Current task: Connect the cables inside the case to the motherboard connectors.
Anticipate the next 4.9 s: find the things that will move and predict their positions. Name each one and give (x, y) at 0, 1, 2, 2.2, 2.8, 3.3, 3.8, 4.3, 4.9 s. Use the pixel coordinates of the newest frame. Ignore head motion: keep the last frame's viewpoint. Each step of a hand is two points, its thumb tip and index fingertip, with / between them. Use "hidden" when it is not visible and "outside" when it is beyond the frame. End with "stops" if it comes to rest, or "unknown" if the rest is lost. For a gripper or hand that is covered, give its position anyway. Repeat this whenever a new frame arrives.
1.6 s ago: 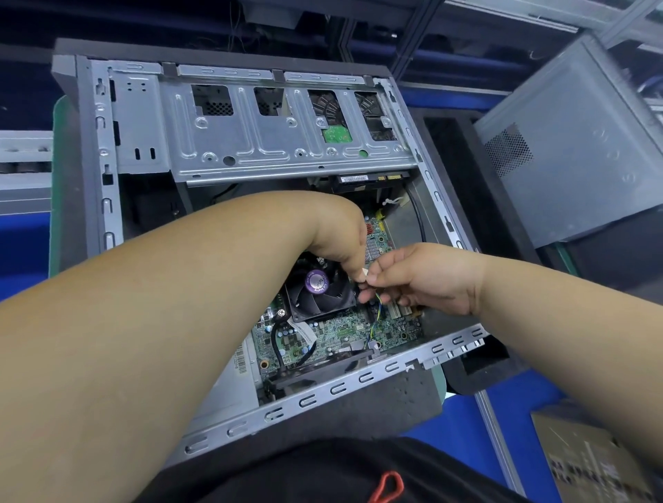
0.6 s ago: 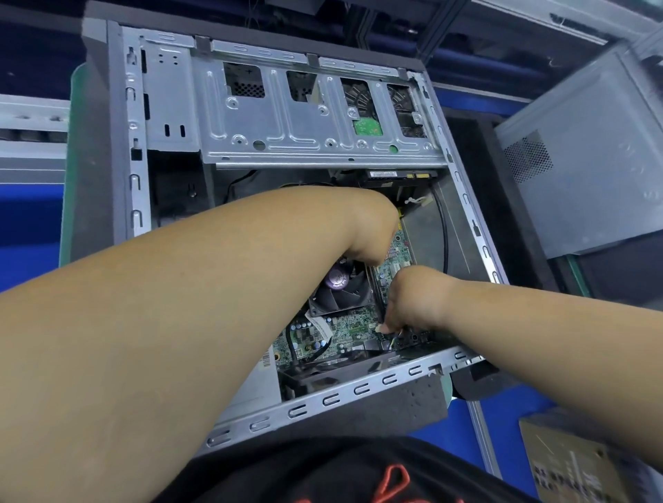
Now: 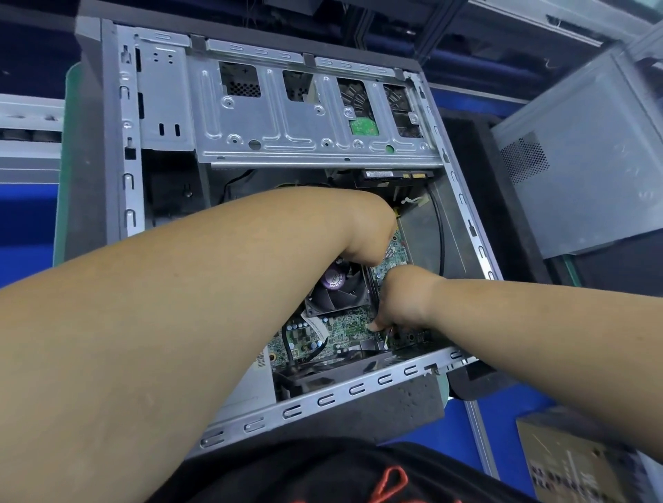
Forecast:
thin fan wire with white plug: (385, 338) (383, 335) (382, 316) (382, 316) hidden hidden hidden hidden hidden
left hand: (374, 241)/(372, 243) (375, 244)/(374, 250) (367, 225)/(362, 225) (362, 221)/(354, 223) (386, 252)/(396, 258) (380, 259)/(379, 310) (339, 269)/(321, 332) (323, 265)/(309, 281) (496, 237)/(512, 220)
right hand: (370, 327)/(395, 327) (365, 326)/(395, 305) (401, 215)/(398, 225) (478, 174)/(474, 188) (543, 180)/(540, 187) (539, 177)/(517, 187) (509, 160)/(493, 180) (587, 179)/(566, 178) (503, 199)/(502, 208)

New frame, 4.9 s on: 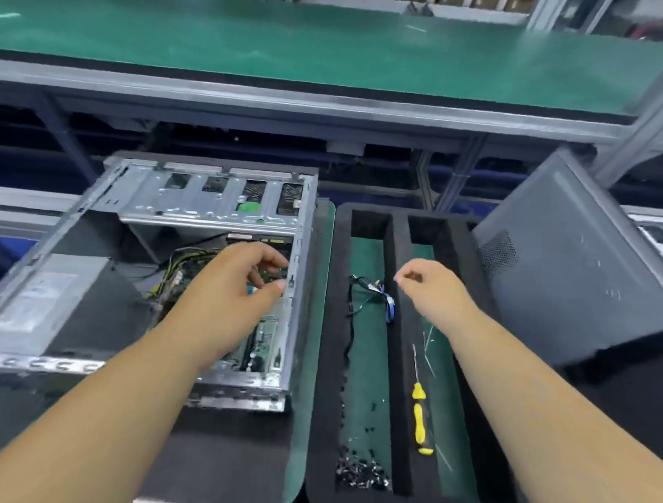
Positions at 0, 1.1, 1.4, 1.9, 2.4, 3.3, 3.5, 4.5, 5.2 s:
blue SATA cable: (388, 303) (420, 246) (414, 254) (345, 222) (194, 223) (197, 258) (206, 245) (210, 291) (225, 303)
left hand: (280, 282)/(288, 266) (347, 280)/(357, 275) (364, 241)/(354, 227) (324, 221)/(336, 192) (184, 212)/(180, 196) (163, 214)/(179, 212) (185, 225)/(188, 232) (216, 249)/(181, 242) (221, 248)/(216, 257)
right hand: (403, 278)/(398, 285) (445, 236)/(422, 226) (438, 226)/(426, 217) (377, 254)/(352, 253) (211, 238)/(194, 214) (198, 243)/(205, 226) (216, 245)/(209, 226) (221, 243)/(217, 243) (273, 255)/(264, 257)

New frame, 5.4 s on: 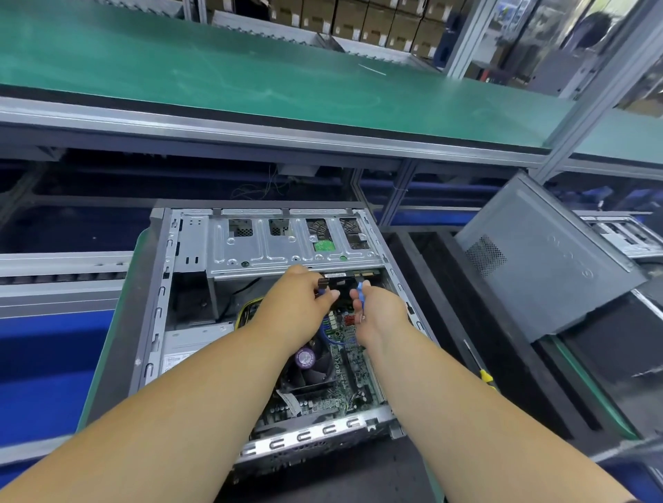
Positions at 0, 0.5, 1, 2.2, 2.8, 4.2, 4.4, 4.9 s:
blue SATA cable: (334, 340) (337, 340) (338, 301) (329, 331) (355, 331) (366, 323) (367, 320) (342, 354)
left hand: (335, 287)/(323, 297) (336, 289)/(324, 300) (318, 287)/(307, 311) (326, 286)/(321, 299) (333, 285)/(328, 306) (328, 313)/(327, 310) (328, 310)/(328, 308) (320, 286)/(327, 303)
right hand: (361, 284)/(350, 291) (359, 283)/(351, 288) (319, 301)/(326, 298) (329, 303)/(327, 295) (347, 286)/(340, 290) (360, 278)/(351, 283) (360, 277)/(352, 283) (345, 296)/(335, 291)

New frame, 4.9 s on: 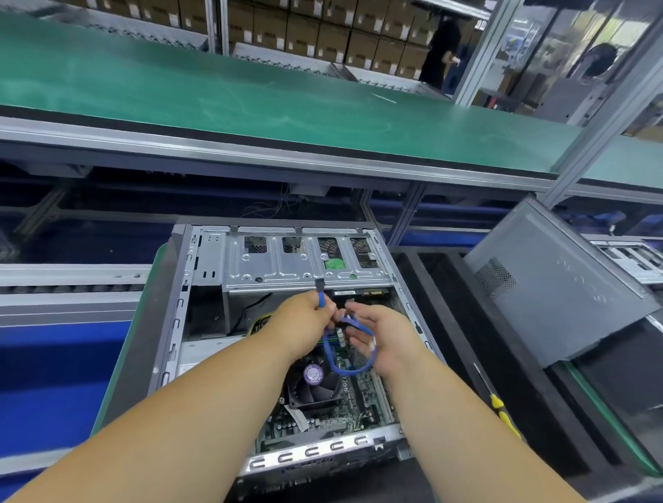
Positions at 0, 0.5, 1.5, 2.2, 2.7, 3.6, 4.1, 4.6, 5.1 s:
blue SATA cable: (350, 371) (346, 354) (345, 348) (342, 347) (341, 347) (340, 333) (327, 341) (328, 376) (334, 375)
left hand: (330, 303)/(336, 319) (356, 323)/(343, 335) (301, 307)/(316, 293) (293, 304)/(318, 295) (296, 303)/(319, 296) (336, 294)/(336, 285) (343, 294)/(346, 280) (340, 304)/(332, 299) (343, 316)/(338, 321)
right hand: (354, 313)/(344, 308) (343, 300)/(341, 300) (360, 301)/(358, 303) (361, 307)/(355, 305) (364, 304)/(356, 302) (360, 293)/(346, 301) (361, 295)/(360, 314) (343, 306)/(334, 298) (348, 306)/(340, 311)

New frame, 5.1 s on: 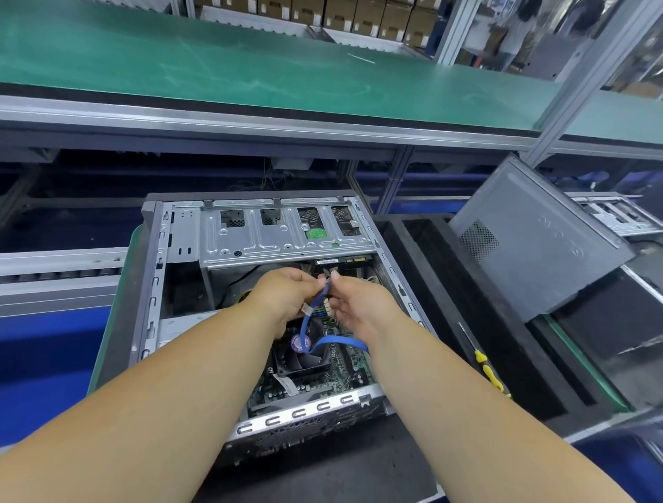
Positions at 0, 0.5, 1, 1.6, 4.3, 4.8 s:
blue SATA cable: (320, 341) (346, 340) (345, 338) (339, 331) (351, 289) (343, 283)
left hand: (326, 284)/(321, 289) (337, 308)/(336, 306) (334, 304)/(332, 306) (332, 303)/(333, 305) (284, 307)/(284, 317) (314, 306)/(313, 304)
right hand: (330, 274)/(323, 279) (357, 272)/(346, 269) (353, 271)/(349, 269) (349, 269)/(343, 269) (352, 299)/(350, 292) (326, 311)/(317, 313)

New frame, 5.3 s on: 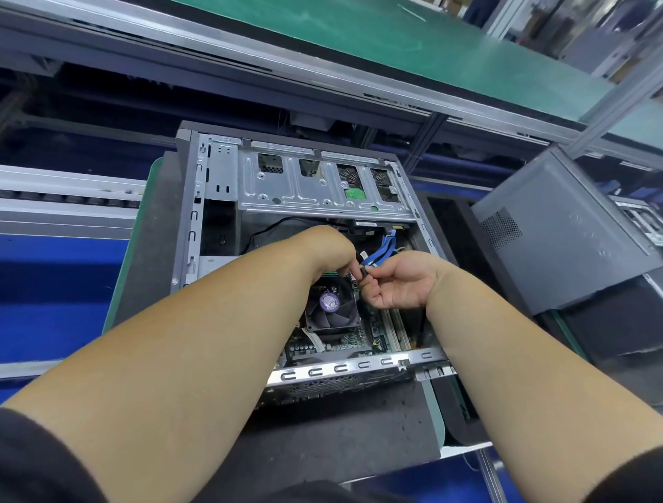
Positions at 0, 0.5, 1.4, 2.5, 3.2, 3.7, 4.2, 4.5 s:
blue SATA cable: (382, 249) (382, 249) (389, 233) (388, 223) (384, 235) (382, 243) (381, 233) (384, 234)
left hand: (356, 278)/(342, 275) (336, 272)/(354, 273) (367, 255)/(361, 255) (367, 255)/(364, 257) unknown
right hand: (361, 275)/(353, 274) (362, 269)/(357, 271) (368, 253)/(369, 256) (369, 258)/(369, 258) unknown

